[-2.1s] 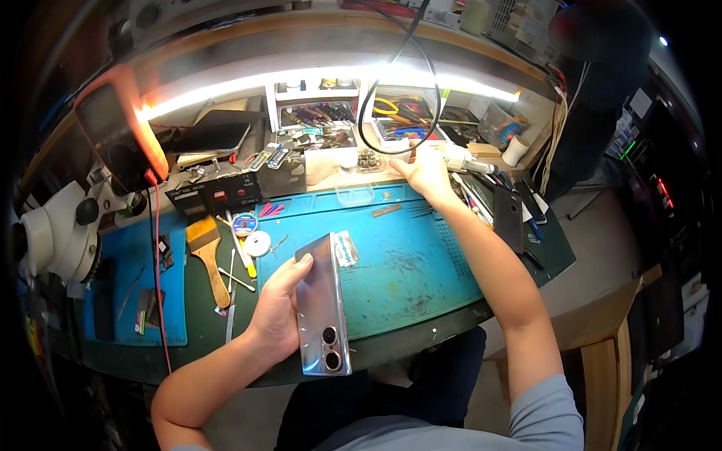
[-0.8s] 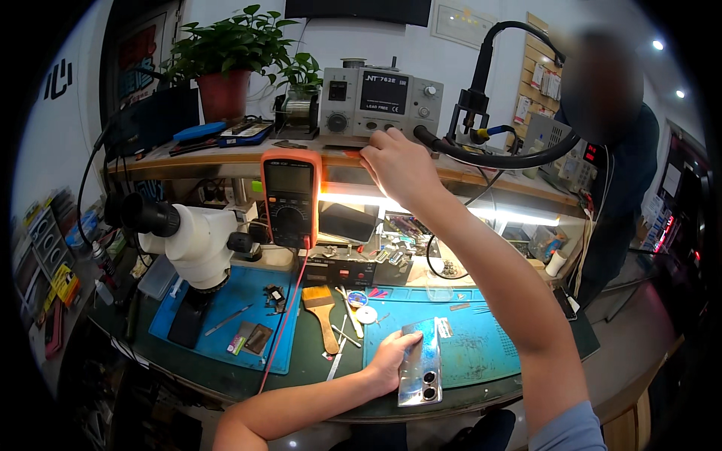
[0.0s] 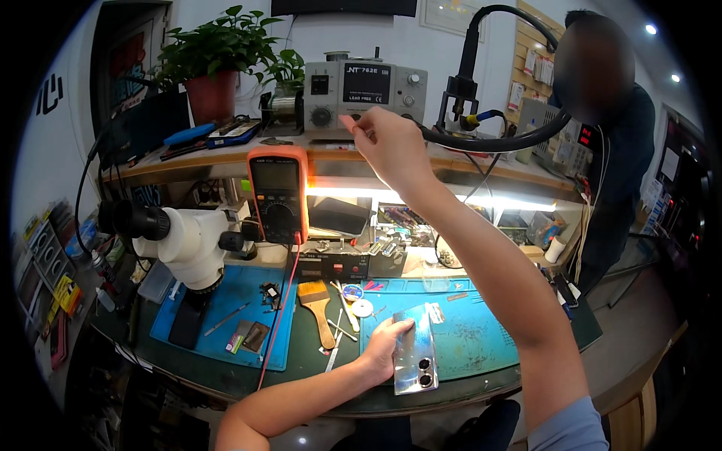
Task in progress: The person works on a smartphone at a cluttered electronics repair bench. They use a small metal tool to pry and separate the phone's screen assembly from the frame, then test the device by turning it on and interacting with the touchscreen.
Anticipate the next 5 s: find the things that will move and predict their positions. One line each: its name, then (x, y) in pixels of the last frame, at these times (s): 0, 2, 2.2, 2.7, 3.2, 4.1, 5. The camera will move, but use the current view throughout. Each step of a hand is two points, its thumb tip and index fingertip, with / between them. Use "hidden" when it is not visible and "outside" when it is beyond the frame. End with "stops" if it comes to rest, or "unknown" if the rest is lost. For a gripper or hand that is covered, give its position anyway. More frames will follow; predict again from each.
smartphone with silver back: (414, 351) (388, 305) (382, 302) (384, 306) (387, 307) (397, 322) (399, 330)
metal razor blade: (435, 313) (435, 313) (435, 317) (437, 324) (435, 329) (436, 374) (436, 374)
left hand: (411, 320)/(416, 317) (356, 280)/(403, 289) (350, 279)/(396, 285) (352, 283)/(400, 290) (349, 284)/(406, 296) (361, 290)/(416, 310) (366, 297)/(420, 317)
right hand: (354, 130)/(364, 127) (424, 325)/(421, 337) (419, 332)/(414, 338) (417, 336)/(414, 343) (417, 340)/(414, 345) (437, 309)/(428, 312) (439, 314)/(432, 316)

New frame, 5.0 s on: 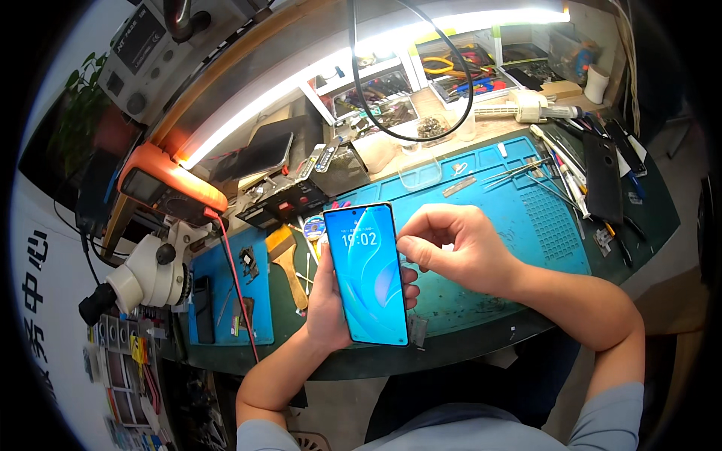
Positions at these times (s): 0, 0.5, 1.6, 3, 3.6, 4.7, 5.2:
smartphone with silver back: (368, 274) (367, 280) (362, 290) (360, 297) (369, 268) hidden (372, 263)
left hand: (311, 243)/(396, 245) (317, 242)/(393, 249) (305, 250)/(387, 263) (302, 257)/(386, 278) (313, 239)/(392, 241) unknown
right hand: (405, 248)/(401, 250) (404, 254)/(404, 256) (401, 278)/(402, 277) (401, 296)/(404, 295) (400, 241)/(404, 249) (401, 232)/(403, 241) (400, 230)/(399, 236)

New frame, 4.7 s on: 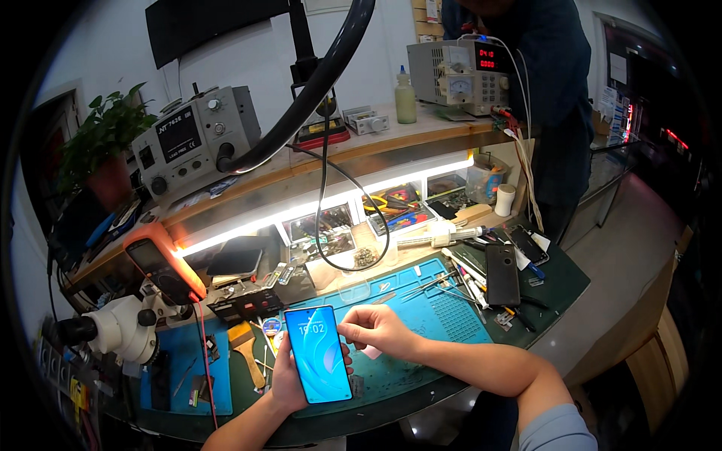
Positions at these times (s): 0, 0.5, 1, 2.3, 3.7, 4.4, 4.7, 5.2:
right hand: (341, 329)/(342, 336) (341, 327)/(340, 333) (341, 325)/(339, 331) (351, 326)/(343, 328) (355, 331)/(340, 339) (332, 353)/(335, 329) (337, 345)/(332, 332) (341, 350)/(332, 331)

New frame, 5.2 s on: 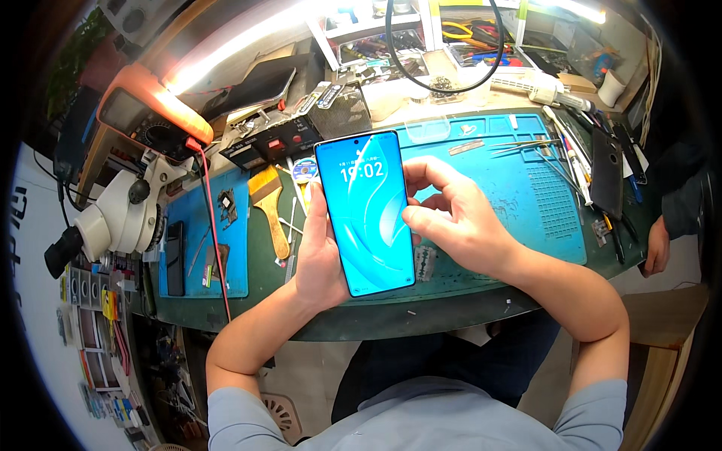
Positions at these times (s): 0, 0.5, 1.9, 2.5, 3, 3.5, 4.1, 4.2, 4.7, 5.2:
smartphone with silver back: (365, 214) (366, 214) (373, 227) (383, 243) (373, 233) (364, 219) (362, 213) (361, 211) (362, 212) (355, 202)
left hand: (303, 182)/(389, 173) (303, 184)/(395, 178) (311, 193)/(398, 187) (289, 191)/(406, 196) (299, 195)/(402, 192) (282, 199)/(391, 186) (293, 181)/(391, 180) (292, 182)/(391, 180) (284, 188)/(393, 186) (282, 178)/(387, 163)
right hand: (405, 216)/(392, 183) (394, 228)/(392, 186) (395, 224)/(385, 193) (395, 216)/(387, 205) (397, 225)/(388, 197) (396, 235)/(392, 190) (403, 204)/(389, 191) (404, 206)/(390, 192) (402, 225)/(393, 198) (371, 273)/(402, 144)

